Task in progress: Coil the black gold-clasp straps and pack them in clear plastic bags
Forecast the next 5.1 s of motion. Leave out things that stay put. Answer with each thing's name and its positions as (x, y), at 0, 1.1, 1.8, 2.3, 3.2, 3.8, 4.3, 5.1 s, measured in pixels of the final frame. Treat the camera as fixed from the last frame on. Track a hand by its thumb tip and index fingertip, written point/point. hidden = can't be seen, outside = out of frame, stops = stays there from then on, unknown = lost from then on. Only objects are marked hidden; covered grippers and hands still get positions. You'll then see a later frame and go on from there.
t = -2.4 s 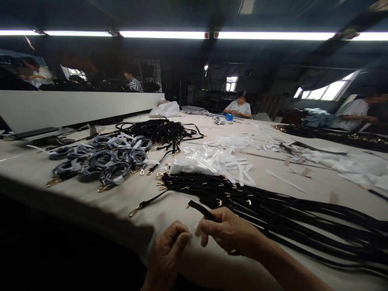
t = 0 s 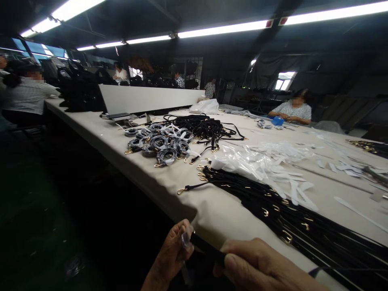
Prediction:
black strap with gold clasp: hidden (243, 248) (262, 250) (271, 269) (288, 227) (267, 225) (265, 226) (245, 242)
clear plastic sleeve: (186, 240) (215, 246) (232, 265) (235, 262) (254, 215) (240, 213) (239, 227) (219, 260)
left hand: (185, 227)/(186, 239) (218, 248)/(218, 240) (248, 250)/(238, 245) (242, 224)/(249, 232) (301, 205)/(286, 187) (268, 192)/(272, 191) (246, 227)/(240, 231) (224, 248)/(234, 248)

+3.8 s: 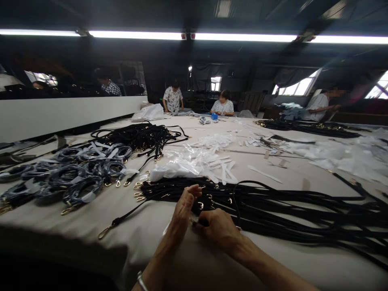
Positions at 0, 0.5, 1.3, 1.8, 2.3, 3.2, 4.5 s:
black strap with gold clasp: (201, 221) (185, 234) (140, 287) outside (150, 290) (169, 260) (121, 245)
clear plastic sleeve: (168, 229) (166, 248) outside outside outside outside (83, 254)
left hand: (190, 193)/(198, 188) (170, 244)/(170, 250) outside/(151, 285) (139, 286)/outside (140, 273)/(139, 280) (157, 279)/(167, 274) (96, 246)/(97, 243)
right hand: (197, 227)/(197, 228) (193, 226)/(186, 209) outside outside outside (167, 272)/(160, 245) (141, 248)/(139, 256)

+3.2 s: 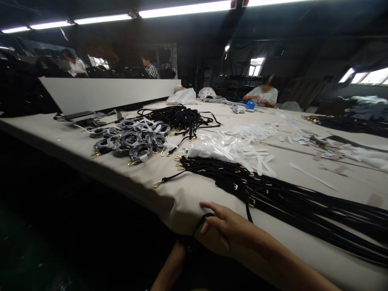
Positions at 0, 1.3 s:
black strap with gold clasp: (205, 217) (171, 194)
clear plastic sleeve: (190, 242) (149, 192)
left hand: (194, 227)/(199, 228) (157, 189)/(156, 188)
right hand: (208, 222)/(199, 204) (186, 201)/(183, 206)

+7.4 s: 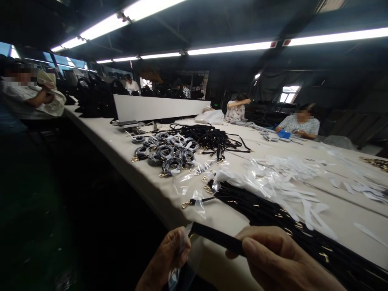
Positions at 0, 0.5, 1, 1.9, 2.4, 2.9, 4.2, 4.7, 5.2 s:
black strap with gold clasp: (218, 238) (212, 238) (228, 248) (252, 263) (252, 246) (218, 254) (227, 268) (220, 265) (223, 272)
clear plastic sleeve: (181, 252) (186, 241) (198, 250) (247, 261) hidden hidden (212, 266) (210, 268) (219, 271)
left hand: (181, 230)/(186, 249) (184, 231)/(190, 250) (187, 240)/(195, 249) (248, 268)/(246, 253) unknown
right hand: (241, 239)/(241, 272) (234, 241)/(228, 265) unknown

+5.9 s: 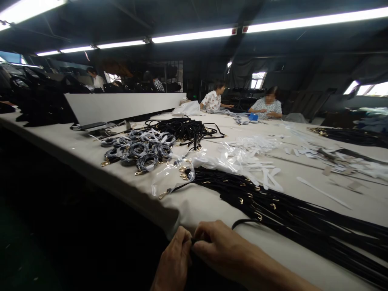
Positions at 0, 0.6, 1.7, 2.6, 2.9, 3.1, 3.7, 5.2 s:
black strap with gold clasp: (194, 242) (200, 223) (196, 235) (194, 240) (194, 243) (193, 238) (196, 247) (237, 194)
clear plastic sleeve: (190, 246) (186, 233) (186, 232) (191, 242) (190, 241) (189, 240) hidden hidden
left hand: (189, 239)/(192, 248) (180, 235)/(185, 238) (185, 240)/(188, 242) (188, 238)/(190, 247) (188, 242)/(191, 247) (188, 238)/(190, 247) (189, 246)/(192, 250) unknown
right hand: (202, 247)/(199, 249) (205, 228)/(204, 244) (195, 239)/(198, 254) (202, 249)/(199, 254) (201, 255)/(196, 258) (195, 242)/(193, 253) (201, 253)/(201, 258) (305, 133)/(333, 140)

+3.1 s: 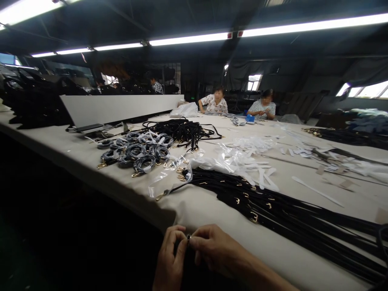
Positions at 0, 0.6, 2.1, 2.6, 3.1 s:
black strap with gold clasp: (190, 238) (193, 248) (232, 193) (224, 161) (133, 60)
clear plastic sleeve: (186, 241) hidden hidden (113, 238) (143, 198)
left hand: (185, 239)/(187, 248) (185, 247)/(189, 251) unknown
right hand: (192, 243)/(190, 254) (198, 254)/(198, 259) (295, 132)/(321, 139) unknown

